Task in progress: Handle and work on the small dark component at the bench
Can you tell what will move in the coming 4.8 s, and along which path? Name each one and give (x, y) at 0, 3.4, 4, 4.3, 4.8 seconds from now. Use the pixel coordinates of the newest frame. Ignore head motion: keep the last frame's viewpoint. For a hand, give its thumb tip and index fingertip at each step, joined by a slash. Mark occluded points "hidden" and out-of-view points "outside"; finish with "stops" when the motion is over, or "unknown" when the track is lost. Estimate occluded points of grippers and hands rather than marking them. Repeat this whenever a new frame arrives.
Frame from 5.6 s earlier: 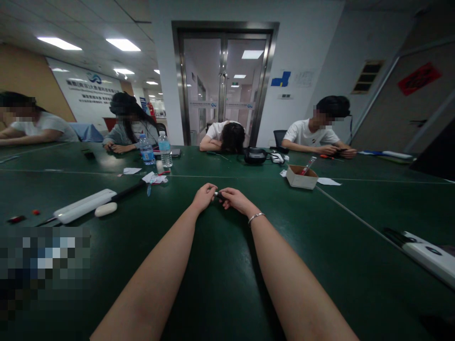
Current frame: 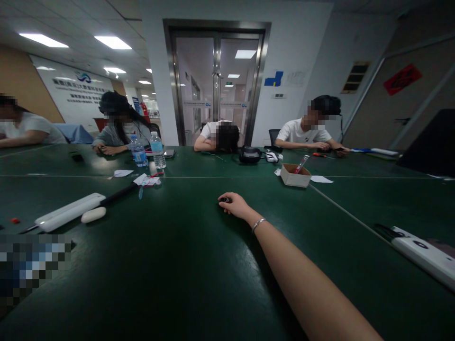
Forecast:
small dark component: (225, 200) hidden (218, 192) stops

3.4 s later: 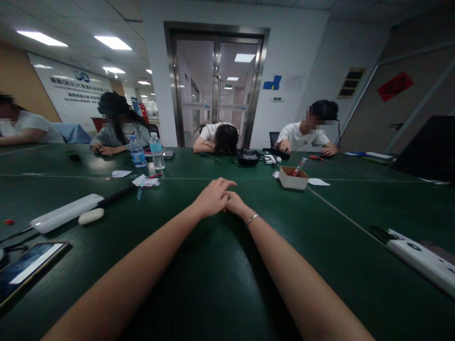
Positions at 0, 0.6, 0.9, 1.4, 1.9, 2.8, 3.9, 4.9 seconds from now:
left hand: (230, 195)/(239, 187) (221, 198)/(224, 190) (221, 201)/(223, 198) (222, 201)/(223, 200) (219, 192)/(220, 192) (215, 195)/(215, 192) (214, 193)/(214, 194) (214, 190)/(213, 199)

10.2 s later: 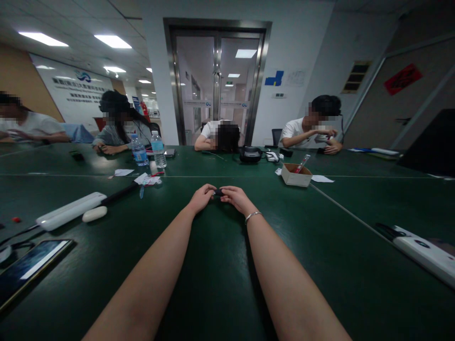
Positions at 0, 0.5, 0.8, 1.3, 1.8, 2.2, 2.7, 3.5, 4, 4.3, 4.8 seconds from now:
left hand: (213, 190)/(216, 190) (213, 192)/(216, 190) (212, 193)/(216, 189) (211, 192)/(215, 188) (211, 191)/(214, 188) (211, 192)/(214, 188) (211, 191)/(214, 188) (211, 192)/(214, 188) (212, 187)/(215, 191) (213, 189)/(213, 191) (214, 187)/(209, 197)
right hand: (221, 192)/(221, 189) (221, 191)/(221, 189) (221, 193)/(220, 187) (219, 193)/(221, 183) (221, 193)/(225, 182) (220, 186)/(221, 188) (221, 187)/(222, 186) (221, 190)/(222, 187) (221, 197)/(220, 189) (221, 198)/(220, 190) (219, 202)/(216, 193)

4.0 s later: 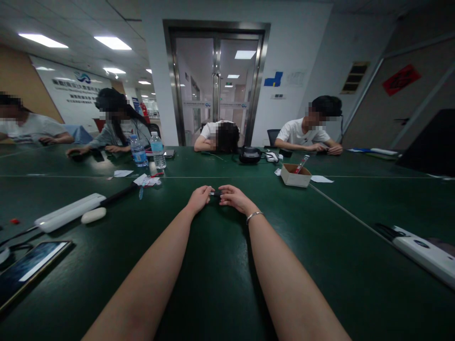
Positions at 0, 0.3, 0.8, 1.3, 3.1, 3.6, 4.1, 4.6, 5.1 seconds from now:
small dark component: (215, 196) (216, 195) (216, 196) (215, 198) (143, 248) (205, 196) (208, 184) (208, 189) (218, 190)
left hand: (211, 188)/(215, 192) (212, 190)/(213, 192) (213, 187)/(209, 197) (212, 188)/(210, 199) (137, 252)/(149, 245) (210, 200)/(211, 197) (210, 182)/(211, 180) (209, 183)/(211, 182) (208, 185)/(207, 180)

